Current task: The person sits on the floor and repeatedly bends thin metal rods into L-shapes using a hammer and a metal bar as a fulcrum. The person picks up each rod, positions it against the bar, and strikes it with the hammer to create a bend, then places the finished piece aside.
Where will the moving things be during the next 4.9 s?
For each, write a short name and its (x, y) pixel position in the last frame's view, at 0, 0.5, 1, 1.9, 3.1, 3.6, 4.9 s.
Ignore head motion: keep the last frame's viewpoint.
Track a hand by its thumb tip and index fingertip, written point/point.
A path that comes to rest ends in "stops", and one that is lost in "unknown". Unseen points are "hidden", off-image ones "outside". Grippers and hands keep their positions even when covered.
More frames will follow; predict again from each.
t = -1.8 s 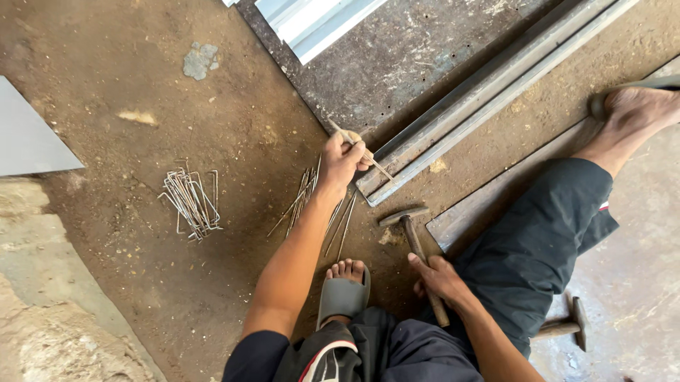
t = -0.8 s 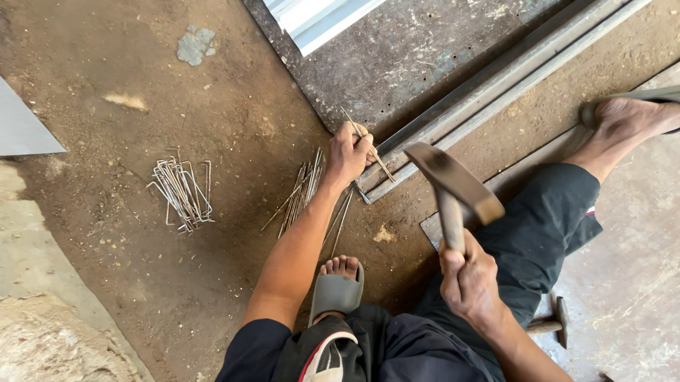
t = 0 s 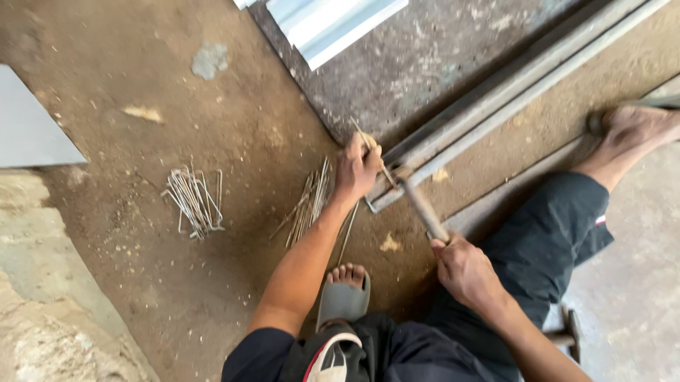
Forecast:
wooden-handled hammer: (423, 210) (430, 211) (430, 209) (423, 250) (423, 250) (431, 247) (427, 204)
small bunch of thin metal rods: (375, 154) (372, 155) (362, 156) (382, 225) (383, 220) (371, 157) (375, 158)
left hand: (378, 147)/(371, 146) (376, 150)/(370, 151) (362, 150)/(358, 149) (377, 214)/(378, 201) (383, 206)/(388, 210) (376, 148)/(372, 149) (381, 149)/(373, 150)
right hand: (433, 247)/(446, 257) (435, 239)/(444, 254) (445, 245)/(449, 273) (414, 228)/(409, 232) (391, 270)/(392, 254) (422, 268)/(438, 282) (433, 242)/(443, 255)

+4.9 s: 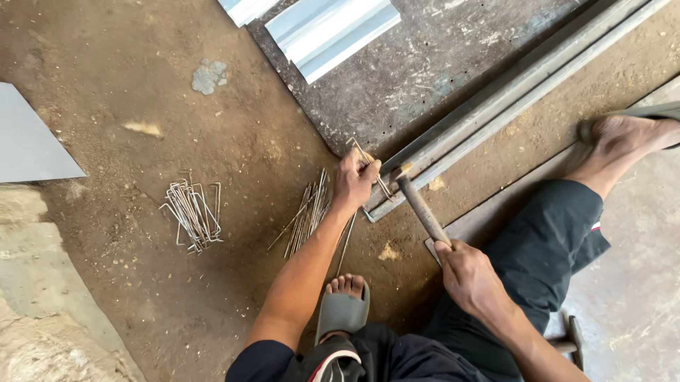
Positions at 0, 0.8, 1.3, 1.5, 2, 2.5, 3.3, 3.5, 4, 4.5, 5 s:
wooden-handled hammer: (424, 214) (416, 222) (438, 227) (415, 216) (417, 221) (445, 242) (415, 270) (421, 256) (412, 228) (411, 228) (424, 269)
small bunch of thin metal rods: (372, 169) (369, 165) (370, 167) (368, 166) (367, 166) (340, 168) (341, 166) (357, 167) (365, 167) (362, 165) (316, 173)
left hand: (378, 160)/(369, 161) (379, 160)/(371, 164) (379, 163)/(370, 167) (380, 162)/(370, 164) (380, 164)/(371, 166) (344, 161)/(341, 166) (346, 160)/(341, 163) (367, 164)/(361, 164) (372, 163)/(364, 161) (371, 161)/(363, 157) (319, 163)/(316, 168)
right hand: (432, 252)/(442, 265) (429, 261)/(441, 272) (447, 248)/(451, 256) (426, 256)/(442, 271) (431, 258)/(435, 259) (440, 271)/(449, 301) (407, 288)/(425, 289) (423, 282)/(420, 291) (422, 251)/(426, 262) (421, 249)/(425, 260) (420, 294)/(440, 314)

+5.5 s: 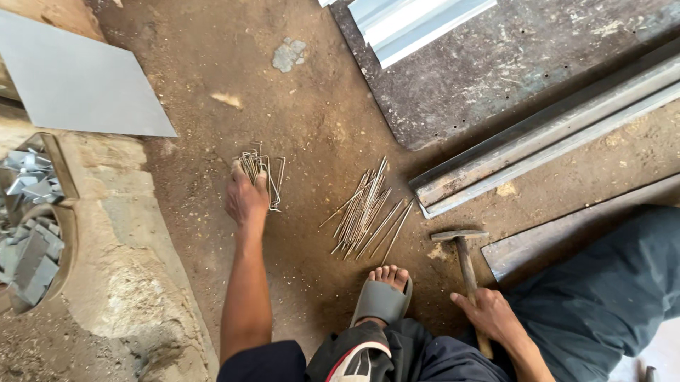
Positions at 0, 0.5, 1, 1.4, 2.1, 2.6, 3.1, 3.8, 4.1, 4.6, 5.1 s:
wooden-handled hammer: (467, 276) (463, 275) (458, 271) (460, 271) (461, 260) (461, 260) (462, 267) (486, 227) (484, 223) (478, 224) (490, 229)
small bunch of thin metal rods: hidden hidden (348, 200) (347, 199) (435, 223) (433, 221) (412, 156) (427, 156) stops
left hand: (268, 175)/(249, 166) (365, 206)/(355, 202) (349, 204)/(343, 200) (346, 203)/(339, 199) (438, 220)/(438, 222) (431, 207)/(431, 208) (413, 147)/(410, 148) (433, 148)/(428, 149) stops
right hand: (455, 295)/(476, 309) (450, 293)/(471, 305) (444, 287)/(467, 303) (446, 288)/(472, 309) (439, 258)/(433, 275) (449, 267)/(448, 256) (454, 287)/(464, 287) (494, 268)/(496, 285) (489, 261)/(494, 275) (488, 264)/(493, 261) (490, 254)/(491, 262)

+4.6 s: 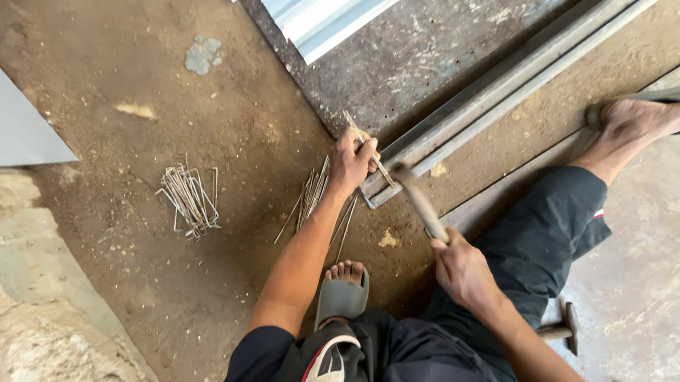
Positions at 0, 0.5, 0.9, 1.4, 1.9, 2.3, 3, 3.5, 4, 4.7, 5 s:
wooden-handled hammer: (424, 210) (435, 213) (429, 210) (423, 204) (427, 206) (414, 252) (417, 251) (417, 251) (417, 251) (430, 214) (424, 209)
small bunch of thin metal rods: (369, 149) (368, 148) (368, 147) (367, 149) (358, 149) (329, 156) (391, 220) (388, 205) (374, 207) (369, 157) (369, 155)
left hand: (373, 141)/(368, 144) (374, 140)/(367, 142) (376, 142)/(368, 143) (376, 143)/(367, 146) (362, 143)/(357, 147) (328, 143)/(326, 151) (387, 221)/(390, 209) (393, 201)/(392, 198) (372, 193)/(372, 195) (371, 149)/(368, 150) (373, 148)/(370, 150)
right hand: (439, 246)/(442, 242) (439, 236)/(441, 243) (435, 238)/(438, 237) (431, 235)/(439, 247) (438, 242)/(447, 265) (406, 260)/(423, 252) (425, 224)/(417, 227) (401, 233)/(397, 245) (400, 259)/(403, 249) (439, 250)/(449, 267) (431, 243)/(443, 257)

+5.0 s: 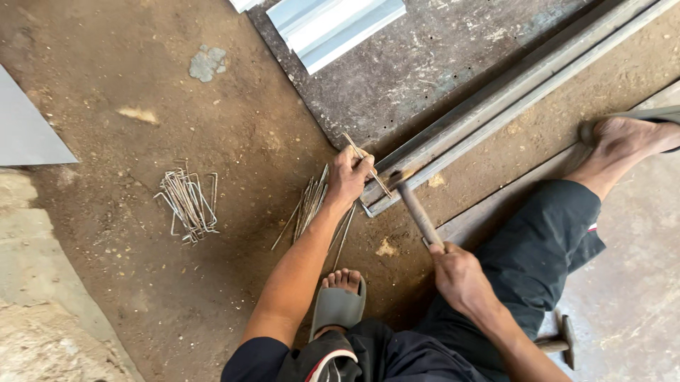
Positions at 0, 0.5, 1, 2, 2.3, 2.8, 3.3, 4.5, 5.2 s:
wooden-handled hammer: (421, 219) (444, 232) (422, 208) (414, 222) (437, 242) (419, 266) (421, 269) (411, 261) (411, 261)
small bunch of thin metal rods: (368, 164) (370, 164) (368, 161) (364, 161) (338, 161) (284, 178) hidden hidden hidden
small bunch of thin metal rods: hidden hidden hidden hidden hidden hidden hidden (369, 202) (378, 228)
left hand: (371, 157)/(368, 159) (372, 157)/(367, 159) (373, 156)/(365, 156) (375, 159)/(365, 162) (342, 154)/(342, 160) (289, 174)/(289, 176) (296, 211)/(277, 197) (371, 211)/(371, 213) (374, 208)/(376, 210)
right hand: (428, 253)/(439, 267) (445, 249)/(445, 251) (432, 246)/(441, 261) (430, 251)/(440, 266) (442, 267)/(445, 298) (411, 289)/(426, 303) (410, 287)/(430, 301) (377, 243)/(380, 242) (393, 275)/(391, 268)

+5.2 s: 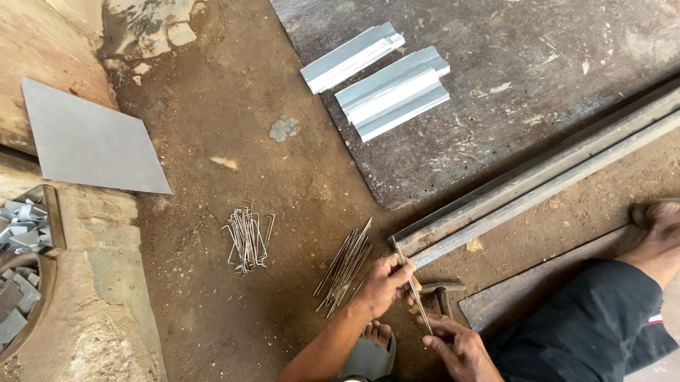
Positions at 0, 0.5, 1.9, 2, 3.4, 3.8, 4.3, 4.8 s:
wooden-handled hammer: (448, 326) (450, 329) (453, 279) (469, 276) (453, 280) (445, 336) (437, 329) (437, 329)
small bunch of thin metal rods: (413, 288) (394, 221) (408, 218) (408, 217) (405, 216) (370, 220) (405, 253) (421, 282)
left hand: (411, 266)/(413, 269) (398, 217)/(393, 216) (413, 214)/(407, 214) (413, 214)/(406, 214) (414, 218)/(407, 216) (372, 214)/(368, 216) (412, 253)/(408, 255) (421, 281)/(423, 282)
right hand: (426, 340)/(424, 332) (442, 334)/(449, 352) (467, 316)/(473, 323) (474, 312)/(477, 321) (467, 312)/(480, 333) (435, 365)/outside (439, 279)/(435, 276) (444, 298)/(438, 293)

